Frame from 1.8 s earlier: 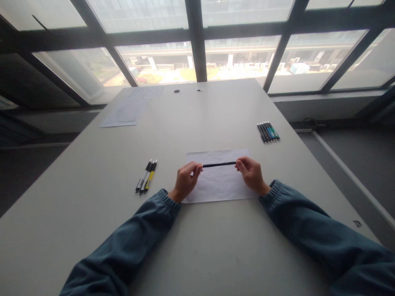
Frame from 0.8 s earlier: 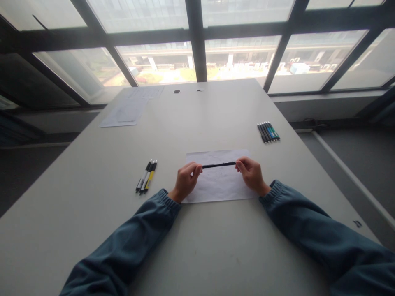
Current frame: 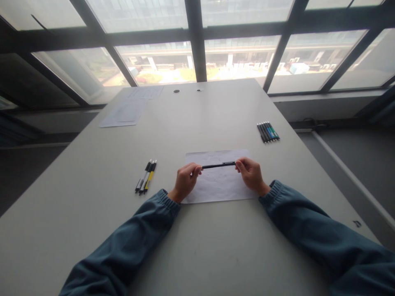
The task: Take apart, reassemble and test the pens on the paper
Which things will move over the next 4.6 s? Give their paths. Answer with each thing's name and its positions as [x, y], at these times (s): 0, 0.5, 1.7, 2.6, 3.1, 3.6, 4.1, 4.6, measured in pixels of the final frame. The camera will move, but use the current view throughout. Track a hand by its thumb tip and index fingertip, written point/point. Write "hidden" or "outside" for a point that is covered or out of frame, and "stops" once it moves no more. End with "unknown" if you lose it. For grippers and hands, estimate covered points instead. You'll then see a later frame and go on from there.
left hand: [200, 167]/[201, 174] [201, 168]/[200, 176] [200, 168]/[201, 177] [199, 168]/[198, 179] stops

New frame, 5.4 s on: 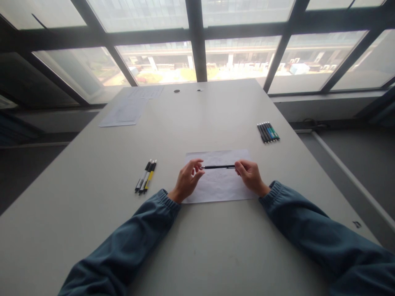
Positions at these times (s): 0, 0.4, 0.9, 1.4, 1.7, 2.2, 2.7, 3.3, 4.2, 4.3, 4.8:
left hand: [203, 171]/[202, 163] [205, 172]/[204, 171] [203, 172]/[200, 178] [201, 169]/[196, 180] [200, 170]/[202, 177] [201, 169]/[204, 166] [202, 169]/[202, 170] [204, 171]/[202, 162] [202, 171]/[204, 165] stops
right hand: [236, 162]/[239, 174] [236, 163]/[239, 175] [233, 166]/[236, 177] [230, 169]/[233, 174] [231, 168]/[233, 173] [235, 165]/[235, 172] [235, 165]/[234, 171] [235, 165]/[235, 171] [234, 165]/[234, 172] [234, 165]/[234, 172] [230, 169]/[229, 164]

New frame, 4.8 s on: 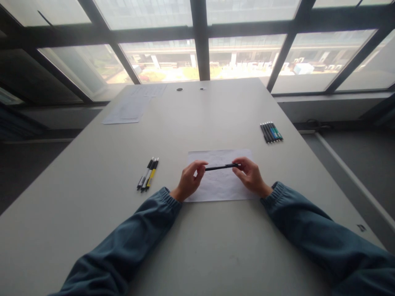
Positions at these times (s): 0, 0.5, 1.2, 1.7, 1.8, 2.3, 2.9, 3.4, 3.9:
black pen barrel: [222, 167] [223, 169] [226, 165] [231, 161] [232, 160] [239, 154] [227, 161] stops
thin ink refill: hidden hidden hidden [212, 163] [212, 162] [208, 160] [220, 171] [220, 176] [221, 175]
small pen tip cone: hidden hidden [208, 167] [204, 165] [203, 164] [199, 162] [210, 173] hidden hidden
left hand: [204, 168]/[207, 165] [205, 169]/[207, 165] [207, 169]/[210, 165] [204, 166]/[206, 165] [202, 166]/[205, 164] [199, 163]/[201, 163] [211, 174]/[213, 173] [212, 178]/[214, 178] [212, 177]/[213, 177]
right hand: [233, 168]/[232, 163] [231, 170]/[231, 168] [236, 165]/[235, 164] [241, 160]/[241, 158] [242, 159]/[243, 158] [249, 155]/[248, 154] [236, 163]/[234, 161] [233, 164]/[232, 164] [230, 167]/[228, 165]

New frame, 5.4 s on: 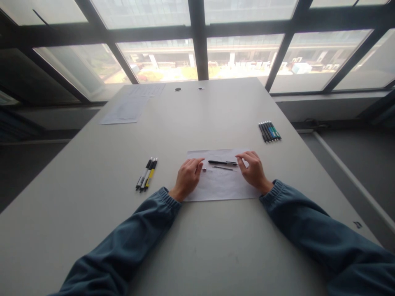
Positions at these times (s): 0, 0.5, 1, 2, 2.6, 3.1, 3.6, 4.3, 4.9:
left hand: [201, 164]/[205, 160] [200, 167]/[204, 163] [201, 167]/[204, 163] [207, 171]/[210, 166] [207, 171]/[208, 171] [207, 169]/[207, 169] [209, 172]/[211, 172] [212, 174]/[211, 163] [205, 170]/[206, 169]
right hand: [239, 159]/[235, 159] [246, 158]/[241, 157] [245, 158]/[241, 158] [232, 165]/[232, 167] [230, 169]/[231, 172] [230, 169]/[231, 171] [228, 170]/[228, 173] [227, 172]/[226, 174] [229, 169]/[227, 171]

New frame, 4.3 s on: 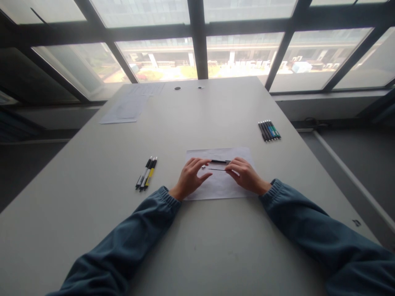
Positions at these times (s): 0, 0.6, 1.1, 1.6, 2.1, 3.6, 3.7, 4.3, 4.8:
black pen barrel: [223, 161] [223, 161] [223, 161] [223, 161] [223, 161] [230, 158] [233, 158] [238, 157] [237, 157]
thin ink refill: [218, 169] [222, 166] [222, 165] [220, 168] [220, 169] [213, 161] [210, 158] stops
left hand: [211, 173]/[211, 162] [205, 168]/[206, 168] [205, 165]/[205, 164] [207, 168]/[209, 165] [211, 172]/[214, 169] [204, 165]/[204, 165] [201, 163]/[201, 164] stops
right hand: [227, 170]/[225, 173] [229, 168]/[227, 170] [229, 168]/[227, 170] [228, 169]/[226, 172] [228, 170]/[225, 173] [236, 160]/[231, 160] [239, 159]/[234, 159] [243, 159]/[238, 158] [243, 159]/[238, 159]

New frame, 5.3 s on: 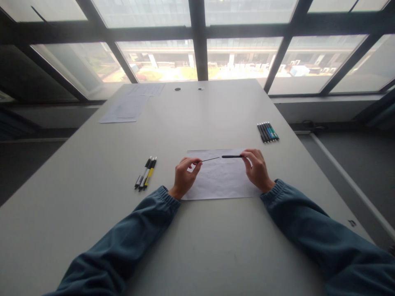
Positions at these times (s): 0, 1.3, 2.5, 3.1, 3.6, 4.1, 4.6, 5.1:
black pen barrel: [238, 156] [225, 166] [225, 166] [225, 167] stops
small pen tip cone: [200, 162] [206, 168] stops
left hand: [201, 163]/[201, 163] [209, 170]/[207, 168] [208, 170]/[209, 167] [209, 171]/[210, 169] [209, 172]/[211, 168] [209, 171]/[211, 167] [210, 174]/[213, 166] [206, 168]/[202, 175]
right hand: [245, 158]/[239, 156] [234, 167]/[229, 165] [235, 168]/[229, 165] [234, 169]/[229, 166] [234, 169]/[228, 166] [230, 173]/[227, 169] [229, 173]/[227, 173] [229, 173]/[228, 173]

